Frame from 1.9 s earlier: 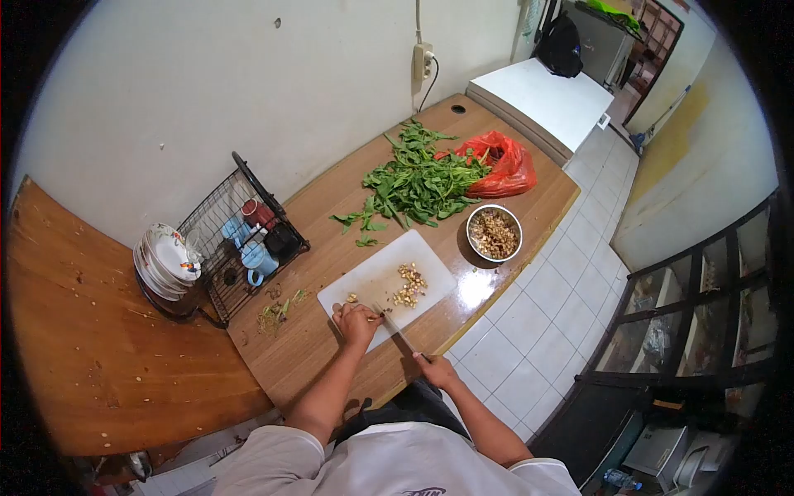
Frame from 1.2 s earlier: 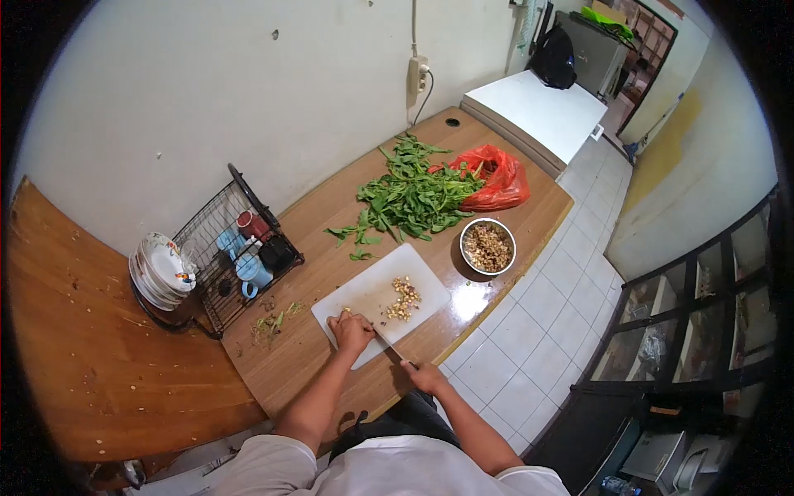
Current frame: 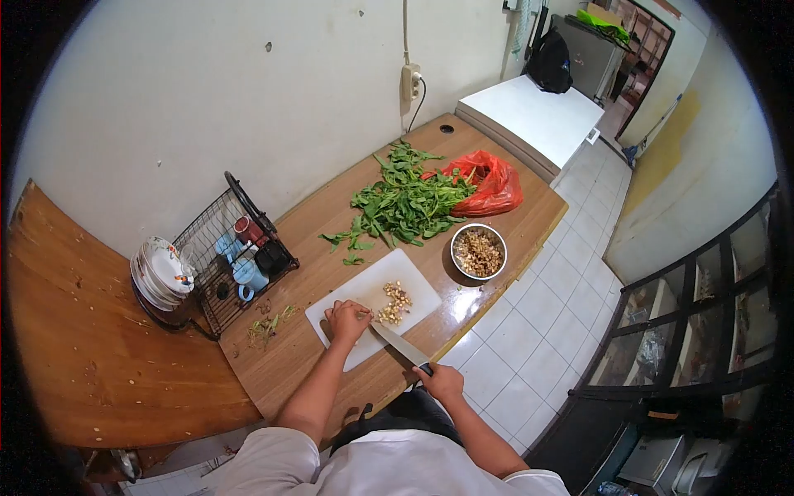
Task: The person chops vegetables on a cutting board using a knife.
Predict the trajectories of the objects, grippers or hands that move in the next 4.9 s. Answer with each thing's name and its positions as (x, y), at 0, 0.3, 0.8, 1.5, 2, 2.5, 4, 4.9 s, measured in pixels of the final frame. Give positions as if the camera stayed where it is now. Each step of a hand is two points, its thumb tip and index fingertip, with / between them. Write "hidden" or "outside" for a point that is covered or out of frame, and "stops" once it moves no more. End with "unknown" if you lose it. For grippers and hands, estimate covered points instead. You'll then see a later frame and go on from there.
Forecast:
kitchen knife with dark handle: (404, 348) (390, 352) (400, 345) (399, 353) (374, 345) (401, 341) (381, 352) (385, 359)
purple eggplant piece: hidden (354, 341) (352, 335) (358, 346) (362, 347) (370, 334) (367, 329) (368, 337)
left hand: (370, 316)/(367, 315) (359, 313)/(354, 313) (356, 346)/(358, 335) (360, 337)/(348, 330) (367, 351)/(359, 346) (372, 334)/(362, 335) stops
right hand: (414, 370)/(429, 374) (407, 369)/(416, 377) (417, 360)/(424, 372) (419, 369)/(424, 387) (391, 357)/(399, 372) (416, 353)/(420, 373) (391, 369)/(399, 375) (397, 377)/(404, 383)

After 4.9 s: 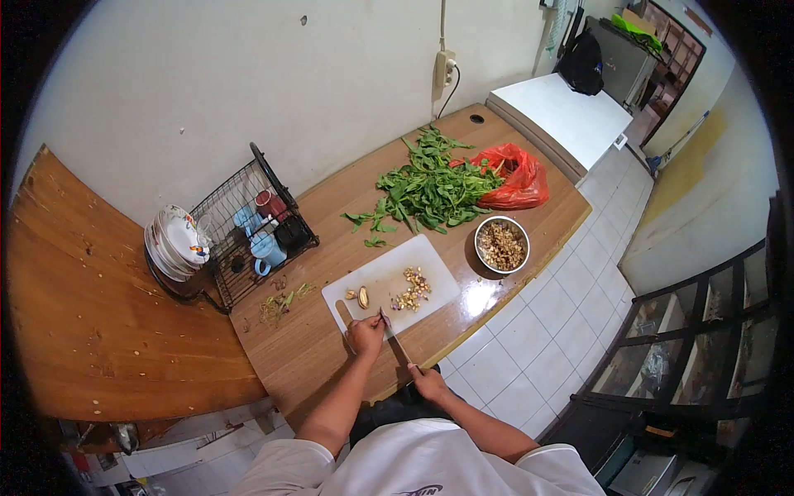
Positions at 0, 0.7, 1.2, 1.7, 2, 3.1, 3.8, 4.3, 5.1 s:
kitchen knife with dark handle: (399, 345) (401, 342) (399, 341) (398, 343) (397, 341) (410, 338) (414, 351) (419, 354) (407, 341)
purple eggplant piece: (385, 321) (383, 318) (384, 314) (382, 316) (382, 316) (372, 315) (389, 310) (370, 309) (385, 317)
left hand: (383, 322)/(379, 317) (382, 321)/(378, 317) (383, 321)/(378, 318) (381, 321)/(376, 319) (382, 322)/(377, 320) (372, 316)/(365, 309) (385, 310)/(384, 304) (369, 321)/(370, 310) (385, 320)/(382, 318)
right hand: (410, 365)/(415, 372) (410, 361)/(419, 370) (411, 362)/(414, 368) (410, 364)/(415, 365) (407, 359)/(413, 365) (422, 361)/(437, 364) (429, 373)/(443, 374) (434, 377)/(448, 378) (415, 364)/(425, 372)

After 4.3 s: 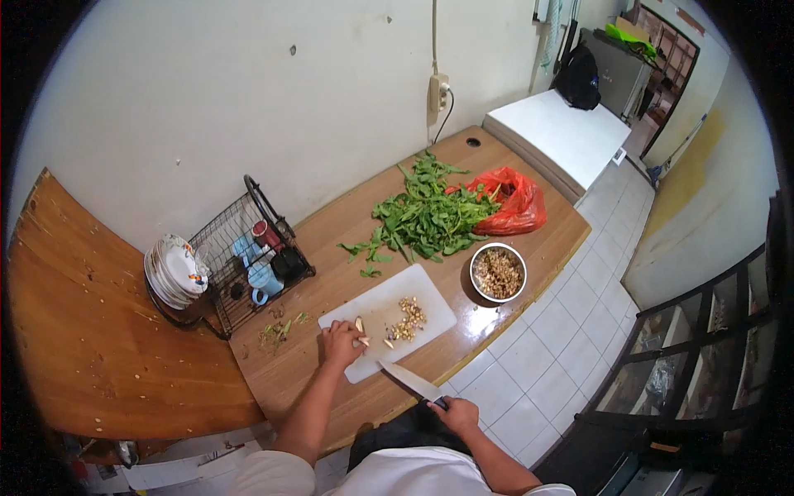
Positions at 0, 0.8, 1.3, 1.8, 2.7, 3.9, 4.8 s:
kitchen knife with dark handle: (414, 383) (402, 370) (397, 363) (397, 371) (395, 370) (403, 370) (400, 365)
purple eggplant piece: (365, 340) (380, 347) stops
left hand: (364, 351)/(365, 340) (380, 350)/(377, 348) stops
right hand: (428, 406)/(443, 407) (410, 394)/(421, 400) (405, 385)/(416, 392) (405, 390)/(413, 394) (403, 389)/(413, 391) (409, 392)/(421, 400) (405, 389)/(420, 397)

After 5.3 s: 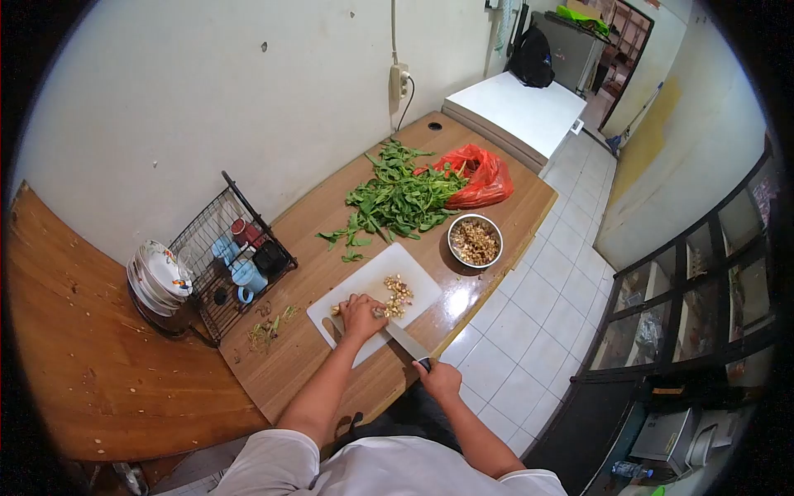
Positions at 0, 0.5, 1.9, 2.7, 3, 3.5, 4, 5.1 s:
kitchen knife with dark handle: (408, 342) (406, 354) (399, 354) (398, 357) (398, 355) (400, 356) (391, 348) (398, 344)
pale eggplant strips: hidden (357, 329) (374, 332) stops
left hand: (385, 318)/(383, 310) (355, 324)/(351, 320) (375, 335)/(373, 332) (374, 338)/(370, 336) stops
right hand: (414, 364)/(429, 369) (417, 377)/(430, 382) (411, 373)/(422, 381) (412, 377)/(421, 387) (409, 373)/(419, 381) (414, 372)/(424, 381) (408, 365)/(416, 370) (415, 364)/(424, 373)

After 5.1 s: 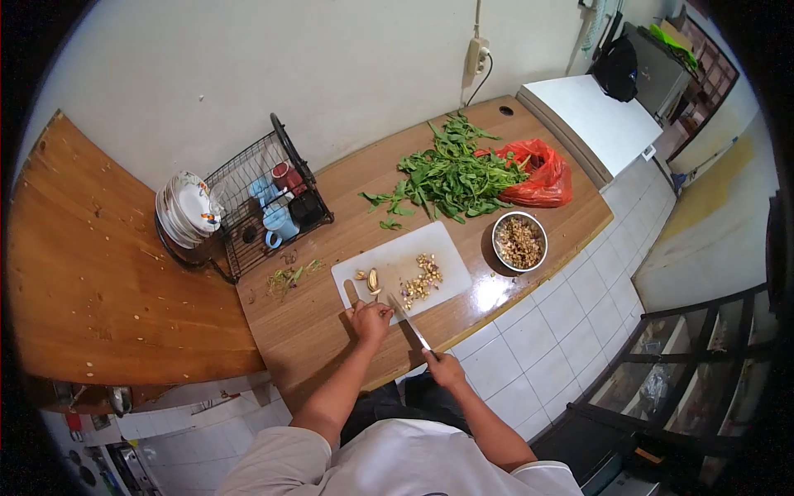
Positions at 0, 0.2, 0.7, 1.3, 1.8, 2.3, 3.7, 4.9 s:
kitchen knife with dark handle: (413, 326) (412, 336) (410, 328) (407, 326) (424, 333) (428, 333) (407, 330) (396, 329)
pale eggplant strips: (388, 310) (388, 311) (390, 313) (386, 310) (392, 303) (393, 285) (380, 305) (378, 306)
left hand: (393, 313)/(388, 312) (391, 316)/(387, 314) (389, 315)/(387, 313) (389, 315)/(386, 312) (396, 307)/(391, 304) (398, 289)/(392, 288) (381, 308)/(379, 308) (378, 311)/(378, 308)
right hand: (424, 351)/(430, 362) (423, 356)/(430, 370) (420, 350)/(429, 356) (416, 347)/(426, 353) (433, 357)/(445, 365) (437, 358)/(451, 362) (416, 356)/(430, 365) (404, 351)/(416, 360)

